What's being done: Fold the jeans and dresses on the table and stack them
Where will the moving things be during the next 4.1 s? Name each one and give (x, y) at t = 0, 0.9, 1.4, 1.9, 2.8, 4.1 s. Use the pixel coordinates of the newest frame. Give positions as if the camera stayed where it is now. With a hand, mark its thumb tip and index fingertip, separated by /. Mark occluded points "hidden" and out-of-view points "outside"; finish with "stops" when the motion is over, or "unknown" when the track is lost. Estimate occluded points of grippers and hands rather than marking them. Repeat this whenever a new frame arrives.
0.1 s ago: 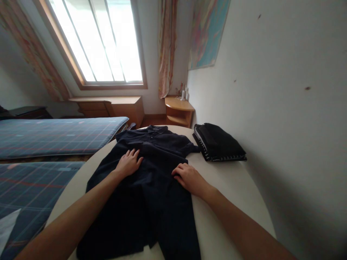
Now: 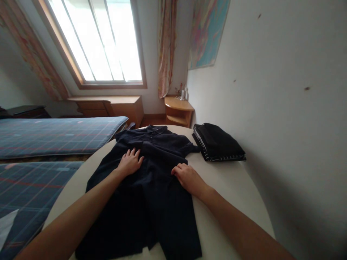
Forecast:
left hand: (143, 157)/(139, 150) (148, 156)/(145, 149) (147, 153)/(146, 150) (149, 154)/(146, 150) (151, 157)/(148, 152) (150, 159)/(148, 154)
right hand: (178, 174)/(172, 174) (159, 222)/(144, 225) (151, 223)/(141, 227) (156, 223)/(149, 225) (160, 218)/(151, 220) (166, 244)/(166, 233)

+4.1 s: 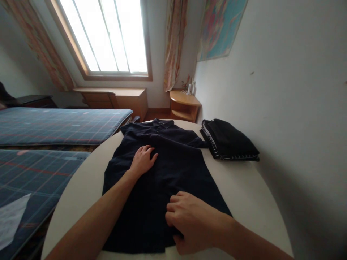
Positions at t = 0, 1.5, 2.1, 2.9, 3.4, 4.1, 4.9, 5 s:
navy collared short-sleeved dress: (161, 179) (158, 184) (156, 185) (143, 183) (144, 177) (142, 174) stops
left hand: (157, 154)/(155, 149) (157, 168)/(154, 159) (155, 155)/(152, 145) (156, 148)/(151, 140) (164, 144)/(159, 137) (165, 148)/(163, 139) (168, 148)/(167, 140) (168, 148)/(167, 140)
right hand: (175, 242)/(175, 231) (168, 226)/(168, 223) (160, 212)/(153, 202) (176, 200)/(177, 198) (185, 166)/(183, 157) (190, 143)/(191, 137) (192, 145)/(192, 148) (191, 145)/(193, 151)

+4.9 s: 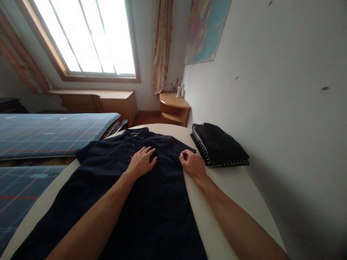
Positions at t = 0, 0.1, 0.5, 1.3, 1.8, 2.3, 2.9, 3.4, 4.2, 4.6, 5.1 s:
left hand: (156, 158)/(155, 149) (156, 158)/(155, 149) (159, 160)/(157, 150) (156, 156)/(154, 148) (143, 149)/(137, 143) (158, 148)/(157, 138) (159, 144)/(156, 137) (156, 157)/(154, 148) (151, 149)/(151, 141) (150, 153)/(152, 146) (156, 155)/(157, 146)
right hand: (182, 154)/(182, 156) (181, 153)/(184, 159) (180, 152)/(182, 149) (179, 148)/(185, 146) (180, 146)/(185, 147) (181, 148)/(185, 145) (182, 146)/(183, 142) (182, 149)/(186, 144) (159, 164)/(150, 150) (160, 163)/(159, 160) (172, 149)/(171, 148)

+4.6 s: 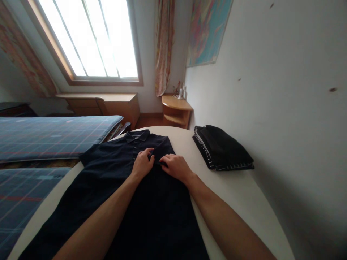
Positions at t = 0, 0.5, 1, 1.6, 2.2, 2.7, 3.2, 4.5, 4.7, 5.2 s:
navy collared short-sleeved dress: (132, 194) (131, 194) (132, 195) (142, 196) (143, 196) (143, 190) (143, 197) (143, 196) (142, 196) (136, 198)
left hand: (152, 156)/(154, 149) (158, 158)/(159, 149) (170, 171)/(169, 156) (178, 164)/(175, 153) (163, 156)/(162, 148) (167, 146)/(164, 140) (162, 160)/(160, 150) (164, 166)/(166, 157) (163, 161)/(166, 153) (159, 161)/(168, 157)
right hand: (162, 166)/(161, 163) (174, 152)/(173, 151) (174, 153)/(176, 155) (180, 150)/(182, 151) (182, 155)/(180, 153) (181, 154)/(181, 151) (182, 155)/(182, 150) (185, 157)/(187, 159) (182, 154)/(182, 153) (167, 166)/(165, 161)

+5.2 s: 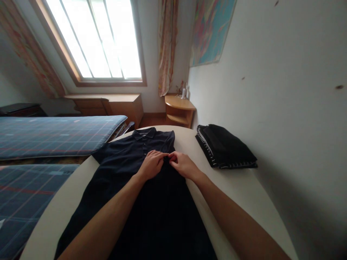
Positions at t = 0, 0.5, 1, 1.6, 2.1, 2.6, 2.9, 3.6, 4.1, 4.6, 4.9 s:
navy collared short-sleeved dress: (141, 192) (141, 193) (140, 193) (136, 195) (135, 196) stops
left hand: (162, 158)/(171, 155) (161, 159)/(170, 156) (160, 160)/(170, 158) (160, 151)/(160, 153) (154, 155)/(155, 151) (147, 158)/(150, 153) (148, 158)/(151, 154) (147, 158)/(150, 152) (148, 157)/(150, 152) (147, 157)/(152, 152) (148, 154)/(152, 149)
right hand: (170, 163)/(168, 159) (170, 171)/(175, 171) (171, 174)/(173, 170) (161, 177)/(158, 170) (158, 193)/(157, 195) (152, 239)/(160, 234) outside outside (160, 193)/(166, 194) (165, 168)/(168, 170) (164, 172)/(169, 170)

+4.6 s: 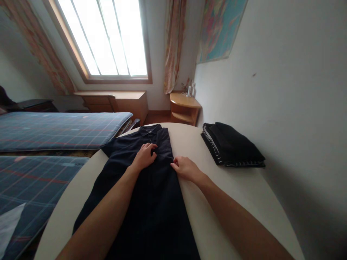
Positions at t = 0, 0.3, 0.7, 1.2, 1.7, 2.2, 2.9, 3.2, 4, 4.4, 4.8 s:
navy collared short-sleeved dress: (140, 189) (140, 189) (141, 188) (142, 187) (168, 185) (180, 184) (177, 195) (177, 195) (175, 184) (173, 181) (172, 180)
left hand: (154, 152)/(158, 147) (154, 150)/(158, 145) (155, 150)/(159, 146) (161, 150)/(163, 144) (183, 148)/(184, 142) (191, 144)/(191, 138) (162, 171)/(163, 159) (159, 175)/(161, 164) (138, 141)/(137, 136) (138, 139)/(139, 134) (141, 138)/(136, 128)
right hand: (171, 164)/(173, 166) (170, 167)/(175, 166) (157, 178)/(163, 158) (156, 177)/(162, 161) (182, 173)/(186, 158) (193, 175)/(191, 160) (188, 190)/(186, 166) (187, 193)/(182, 169) (189, 188)/(184, 170) (189, 186)/(183, 167) (188, 185)/(183, 167)

